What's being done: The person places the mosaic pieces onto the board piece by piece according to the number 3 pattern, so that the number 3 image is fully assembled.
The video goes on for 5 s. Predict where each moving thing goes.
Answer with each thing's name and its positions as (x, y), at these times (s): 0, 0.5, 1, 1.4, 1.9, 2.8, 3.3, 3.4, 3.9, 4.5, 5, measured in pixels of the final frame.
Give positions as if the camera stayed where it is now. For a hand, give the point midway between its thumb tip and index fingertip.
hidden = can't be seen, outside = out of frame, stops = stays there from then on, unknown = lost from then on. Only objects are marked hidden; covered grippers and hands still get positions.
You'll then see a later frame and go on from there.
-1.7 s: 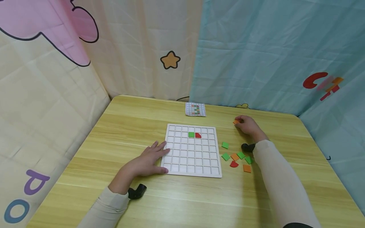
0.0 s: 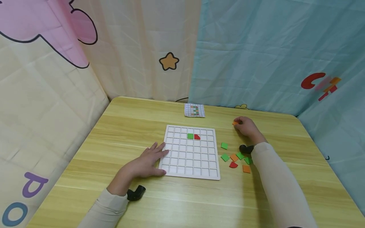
orange square mosaic tile: (235, 123) (235, 123) (232, 122) (229, 122) (222, 121) (209, 121) (201, 121) (199, 121) (193, 124) (186, 128) (185, 131)
right hand: (234, 123) (234, 123) (232, 122) (228, 121) (220, 121) (206, 121) (198, 122) (197, 122) (190, 125) (183, 128) (182, 132)

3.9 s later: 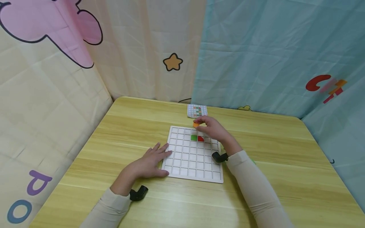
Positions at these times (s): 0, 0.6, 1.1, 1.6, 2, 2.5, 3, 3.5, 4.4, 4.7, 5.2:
orange square mosaic tile: (196, 125) (189, 128) (188, 132) (187, 135) stops
right hand: (193, 126) (186, 129) (185, 133) (184, 136) (184, 137) (184, 137) (184, 138) (184, 136) (194, 132) (204, 133) (217, 136)

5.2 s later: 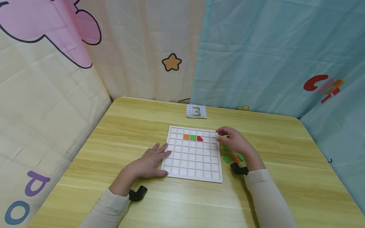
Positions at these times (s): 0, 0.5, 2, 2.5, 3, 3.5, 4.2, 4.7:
right hand: (216, 136) (224, 141) (224, 148) stops

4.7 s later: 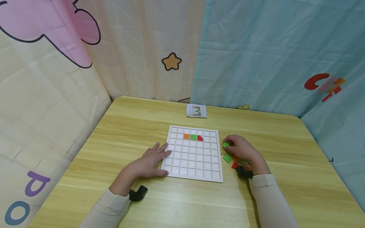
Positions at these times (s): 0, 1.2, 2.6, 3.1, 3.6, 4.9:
green square mosaic tile: (226, 145) (212, 138) (200, 143) stops
right hand: (224, 146) (210, 140) (198, 145) (197, 145) (198, 145) (208, 142)

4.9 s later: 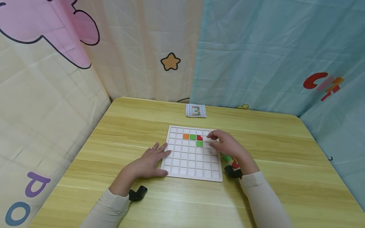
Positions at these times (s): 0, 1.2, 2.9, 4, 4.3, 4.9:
right hand: (207, 142) (226, 156) (225, 159) (225, 159) (224, 158) (221, 155)

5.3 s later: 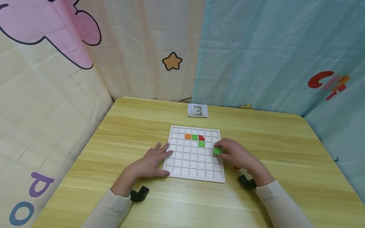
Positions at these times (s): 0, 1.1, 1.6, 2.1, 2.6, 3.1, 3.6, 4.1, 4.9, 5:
green square mosaic tile: (217, 151) (198, 146) (195, 146) (195, 148) stops
right hand: (215, 153) (196, 148) (193, 148) (193, 149) (192, 150) (192, 151) (192, 151) (192, 150) (199, 145) (202, 145)

